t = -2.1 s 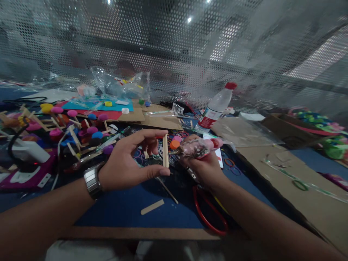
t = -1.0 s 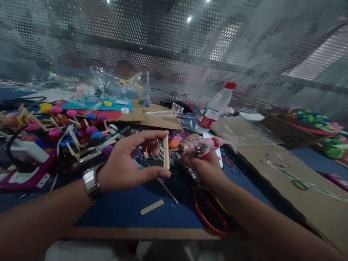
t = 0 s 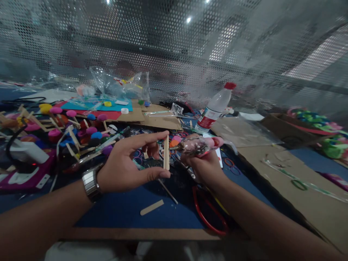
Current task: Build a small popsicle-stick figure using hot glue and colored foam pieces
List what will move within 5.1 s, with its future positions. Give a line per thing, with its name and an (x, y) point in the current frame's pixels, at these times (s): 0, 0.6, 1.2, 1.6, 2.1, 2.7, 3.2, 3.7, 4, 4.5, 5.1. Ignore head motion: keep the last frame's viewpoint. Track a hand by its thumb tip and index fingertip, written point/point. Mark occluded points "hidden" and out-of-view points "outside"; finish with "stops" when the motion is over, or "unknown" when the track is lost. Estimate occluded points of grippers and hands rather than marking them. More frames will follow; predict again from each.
pink hot glue gun: (197, 146) (197, 145) (198, 144) (198, 144) (198, 143) (199, 142) (200, 142) (200, 142) (201, 142) (192, 161) (181, 185)
bundle of glued popsicle sticks: (166, 154) (167, 154) (167, 154) (167, 155) (167, 155) (167, 156) (168, 156) (168, 156) (168, 157) (138, 118) (138, 118)
left hand: (169, 178)/(172, 132) (169, 179)/(172, 133) (170, 180)/(173, 133) (169, 181)/(174, 133) (169, 180)/(174, 133) (171, 180)/(176, 134) (171, 180)/(177, 134) (172, 181)/(179, 135) (172, 180)/(178, 134) (148, 127)/(140, 108) (148, 127)/(140, 114)

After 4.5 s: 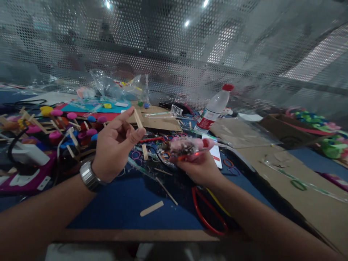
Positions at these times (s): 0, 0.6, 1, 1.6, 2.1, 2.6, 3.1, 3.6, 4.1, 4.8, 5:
pink hot glue gun: (191, 162) (181, 186) (173, 178) (173, 182) (193, 157) (195, 146) (195, 149) (180, 198) (179, 197) (200, 149) (203, 144)
bundle of glued popsicle sticks: (138, 120) (138, 120) (140, 122) (142, 123) (156, 138) (165, 150) (163, 146) (149, 132) (152, 135) (163, 149) (166, 157)
short thin wooden stick: (164, 172) (164, 172) (164, 172) (164, 172) (164, 172) (164, 172) (164, 172) (160, 185) (161, 183) hidden hidden
left hand: (147, 129)/(140, 110) (148, 128)/(140, 116) (150, 131)/(143, 116) (149, 131)/(144, 115) (163, 150)/(157, 128) (169, 167)/(170, 139) (168, 160)/(165, 137) (155, 139)/(148, 125) (160, 143)/(152, 127) (167, 165)/(169, 139) (169, 173)/(174, 147)

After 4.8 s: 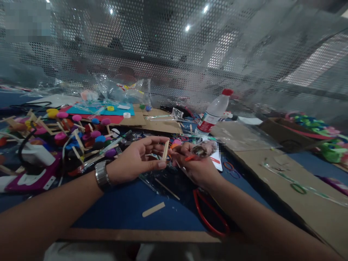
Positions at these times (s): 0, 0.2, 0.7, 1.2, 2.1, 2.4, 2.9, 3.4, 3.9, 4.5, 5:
pink hot glue gun: (201, 151) (204, 146) (210, 143) (208, 145) (209, 161) (218, 162) (224, 169) (223, 170) (218, 171) (216, 169) (219, 167)
bundle of glued popsicle sticks: (165, 151) (169, 158) (173, 167) (172, 164) (170, 156) (169, 153) (171, 156) stops
short thin wooden stick: hidden hidden hidden hidden hidden (176, 149) (177, 155) (176, 156) stops
left hand: (169, 166)/(171, 141) (171, 174)/(176, 148) (174, 186)/(187, 154) (174, 185)/(184, 152) (174, 174)/(176, 145) (173, 171)/(176, 141) (174, 176)/(179, 139) (175, 175)/(179, 140) (175, 176)/(176, 143) stops
right hand: (170, 156)/(184, 157) (171, 154)/(184, 156) (177, 152)/(191, 154) (177, 155)/(187, 156) (168, 164)/(187, 163) (173, 162)/(193, 163) (174, 169)/(196, 168) (172, 171)/(194, 168) (170, 171)/(193, 169) (170, 175)/(192, 168) (171, 170)/(194, 168)

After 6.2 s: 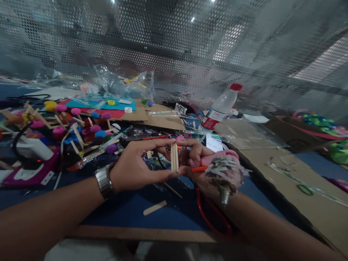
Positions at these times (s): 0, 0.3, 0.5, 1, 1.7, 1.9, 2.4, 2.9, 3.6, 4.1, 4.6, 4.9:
pink hot glue gun: (222, 170) (222, 170) (223, 171) (222, 172) (223, 168) (225, 167) (221, 156) (205, 156) (200, 153) stops
bundle of glued popsicle sticks: (173, 157) (173, 158) (173, 159) (174, 159) (172, 155) (172, 155) (171, 150) (173, 151) (172, 156) (169, 150) (172, 154) (172, 155)
short thin wooden stick: (177, 157) (177, 158) (177, 159) (177, 159) (175, 155) (174, 155) (176, 184) stops
left hand: (177, 174)/(177, 144) (178, 175)/(177, 148) (178, 176)/(176, 152) (178, 176)/(177, 147) (174, 171)/(176, 140) (175, 171)/(176, 139) (176, 166)/(172, 134) (175, 167)/(176, 141) (166, 167)/(178, 144) (172, 164)/(173, 137) (168, 164)/(177, 140) (167, 165)/(178, 142)
right hand: (172, 173)/(195, 168) (172, 173)/(194, 168) (172, 174)/(193, 168) (173, 173)/(193, 169) (173, 170)/(195, 166) (174, 165)/(195, 165) (175, 163)/(184, 158) (170, 168)/(184, 163) stops

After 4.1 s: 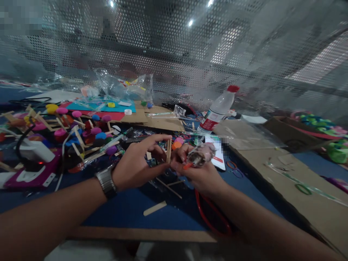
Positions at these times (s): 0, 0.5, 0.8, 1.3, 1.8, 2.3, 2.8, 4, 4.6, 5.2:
pink hot glue gun: (201, 155) (200, 155) (198, 155) (198, 154) (204, 146) (195, 151) (199, 147) (198, 149) (201, 147) (197, 149)
bundle of glued popsicle sticks: (169, 151) (171, 155) (171, 156) (172, 157) (171, 156) (170, 155) (168, 150) (172, 159) stops
left hand: (171, 164)/(172, 139) (167, 165)/(176, 142) (166, 166)/(177, 144) (167, 168)/(178, 145) (168, 168)/(176, 143) (167, 168)/(173, 142) (169, 164)/(169, 136) (169, 170)/(182, 145) (167, 171)/(182, 148) (167, 170)/(183, 148)
right hand: (168, 167)/(182, 164) (168, 168)/(182, 164) (168, 169)/(183, 164) (168, 169)/(180, 165) (172, 161)/(185, 158) (169, 167)/(177, 161) (170, 164)/(179, 160) (171, 164)/(180, 161) (171, 162)/(181, 162) (169, 166)/(178, 163)

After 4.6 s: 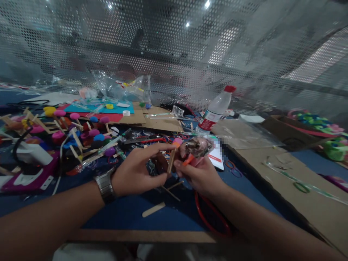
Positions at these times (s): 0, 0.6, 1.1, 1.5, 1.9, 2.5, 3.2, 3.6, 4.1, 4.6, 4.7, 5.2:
pink hot glue gun: (198, 148) (195, 150) (194, 149) (199, 145) (197, 144) (197, 147) (197, 151) (202, 149) (206, 145) (209, 144) (209, 146) (199, 151)
left hand: (166, 172)/(180, 149) (165, 171)/(180, 149) (167, 173)/(180, 157) (166, 173)/(179, 148) (165, 172)/(178, 147) (167, 173)/(179, 149) (168, 173)/(178, 151) (166, 174)/(178, 151) (168, 175)/(180, 148) (169, 174)/(179, 148) (169, 175)/(179, 148) (168, 175)/(178, 156)
right hand: (169, 163)/(179, 163) (167, 167)/(176, 164) (172, 167)/(179, 171) (174, 162)/(181, 161) (171, 161)/(180, 159) (171, 162)/(181, 168) (168, 163)/(175, 158) (170, 160)/(181, 163) (174, 153)/(180, 157) (176, 153)/(182, 156) (175, 155)/(182, 156) (170, 160)/(182, 163)

